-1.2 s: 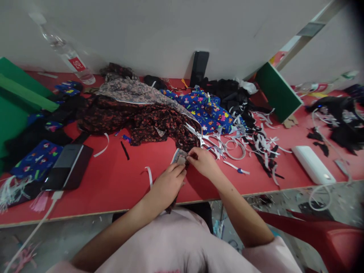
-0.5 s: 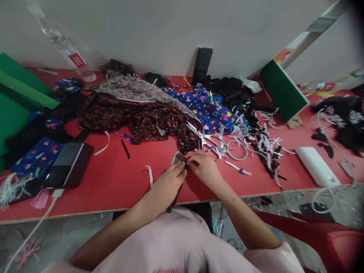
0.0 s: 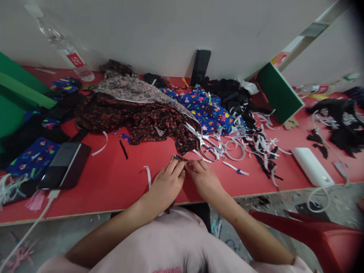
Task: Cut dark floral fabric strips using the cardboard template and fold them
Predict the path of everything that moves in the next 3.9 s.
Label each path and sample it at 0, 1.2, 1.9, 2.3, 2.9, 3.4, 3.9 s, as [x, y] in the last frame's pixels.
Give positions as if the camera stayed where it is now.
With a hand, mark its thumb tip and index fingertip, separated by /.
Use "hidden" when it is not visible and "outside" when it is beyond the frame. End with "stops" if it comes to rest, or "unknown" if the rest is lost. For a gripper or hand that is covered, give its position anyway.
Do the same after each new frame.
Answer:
cardboard strip wrapped in dark floral fabric: [180, 171] [178, 178] [177, 183] [176, 185] [172, 185] [177, 187] [187, 176]
left hand: [181, 178]/[186, 171] [180, 178]/[185, 171] [178, 178]/[185, 172] [176, 177]/[185, 172] [169, 182]/[184, 175] [172, 183]/[182, 175] [182, 181]/[180, 169]
right hand: [191, 173]/[184, 166] [197, 175]/[185, 163] [198, 169]/[188, 158] [198, 175]/[189, 169] [194, 175]/[185, 166] [192, 172]/[181, 164] [196, 159]/[190, 158]

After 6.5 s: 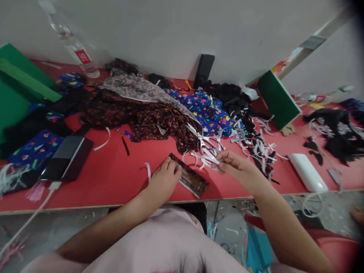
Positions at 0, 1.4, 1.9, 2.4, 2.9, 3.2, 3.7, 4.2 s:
thin roll of white tape: [222, 161] [191, 169] [192, 171] [193, 173] [216, 191] [226, 200] stops
left hand: [176, 175]/[179, 167] [173, 171]/[175, 168] [173, 170]/[176, 166] [171, 170]/[176, 166] [171, 168]/[177, 164] stops
right hand: [219, 164]/[218, 161] [178, 159]/[182, 162] [179, 160]/[182, 163] [179, 161]/[184, 166] [201, 178]/[203, 181] [209, 185]/[213, 190] [210, 187]/[215, 192] [211, 186]/[215, 195]

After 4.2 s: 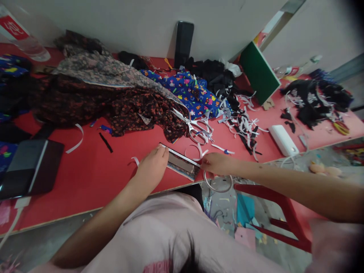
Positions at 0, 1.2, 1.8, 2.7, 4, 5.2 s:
cardboard strip wrapped in dark floral fabric: [180, 163] [179, 163] [180, 164] [181, 167] [182, 172] [171, 149]
thin roll of white tape: [218, 178] [218, 179] [217, 179] [217, 178] [218, 171] [217, 143]
left hand: [160, 158]/[166, 150] [173, 167]/[169, 149] [176, 175]/[180, 154] [187, 171]/[189, 160] [196, 167]/[195, 169] [173, 128]/[169, 129]
right hand: [203, 169]/[208, 176] [203, 167]/[207, 173] [203, 167]/[207, 174] [202, 168]/[201, 171] [208, 165]/[207, 167] [214, 143]/[213, 140]

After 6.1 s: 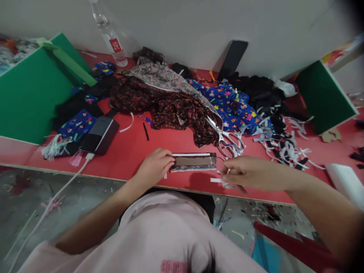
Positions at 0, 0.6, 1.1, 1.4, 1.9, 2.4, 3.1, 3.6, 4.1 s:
thin roll of white tape: [234, 179] [210, 174] [202, 174] [197, 169] [197, 171] [198, 167] [198, 166] [198, 168] [230, 168]
left hand: [172, 161]/[174, 161] [174, 168]/[179, 166] [177, 164]/[178, 167] [171, 159]/[175, 159] [171, 157]/[176, 159] [172, 158]/[175, 160] stops
right hand: [222, 180]/[228, 185] [197, 170]/[199, 176] [189, 170]/[192, 175] [181, 164]/[184, 170] [182, 164]/[185, 169] [181, 162]/[187, 167] [183, 163]/[187, 165] [183, 162]/[189, 169] [215, 165]/[219, 171]

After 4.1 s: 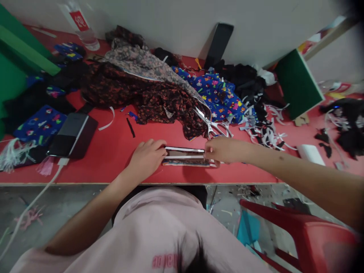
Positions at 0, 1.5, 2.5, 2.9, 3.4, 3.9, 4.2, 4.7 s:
cardboard strip wrapped in dark floral fabric: [189, 157] [187, 157] [197, 158] [192, 158] [190, 156] [188, 157] stops
thin roll of white tape: [221, 159] [218, 159] [220, 162] [220, 161] [231, 165] [231, 167] [230, 170] [229, 175]
left hand: [165, 154]/[164, 155] [166, 155]/[164, 155] [192, 156]/[189, 157] [197, 154]/[199, 156] [202, 156]/[201, 158] [203, 155]/[201, 156] [203, 155]/[201, 155] [205, 157]/[201, 154]
right hand: [207, 157]/[211, 162] [206, 159]/[210, 159] [213, 160]/[212, 163] [209, 159]/[209, 160] [218, 159]/[219, 159] [215, 159]/[218, 160] [213, 159]/[216, 161] [214, 160]/[215, 164]

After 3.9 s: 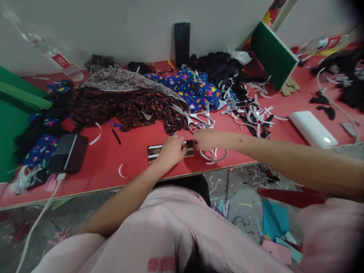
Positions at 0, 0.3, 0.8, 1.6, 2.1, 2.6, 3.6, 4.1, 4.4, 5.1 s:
cardboard strip wrapped in dark floral fabric: [171, 152] [171, 152] [171, 152] [167, 152] [170, 151] [169, 150] [164, 154] [162, 136] [160, 135] [154, 131]
thin roll of white tape: [213, 152] [212, 154] [212, 160] [231, 129] [228, 129] stops
left hand: [184, 147]/[184, 148] [185, 147]/[184, 147] [187, 148]/[184, 146] [189, 151]/[186, 151] [149, 156]/[146, 158] [149, 156]/[146, 158] [143, 151]/[145, 144] [151, 137]/[157, 137] [151, 136]/[156, 134] [151, 132]/[158, 131]
right hand: [197, 147]/[202, 148] [194, 148]/[200, 150] [195, 149]/[200, 153] [220, 135]/[223, 125] [164, 158]/[156, 156] [162, 159]/[154, 156] [162, 159]/[153, 145] [156, 140]/[154, 120] [156, 136]/[153, 122] [154, 128]/[153, 130]

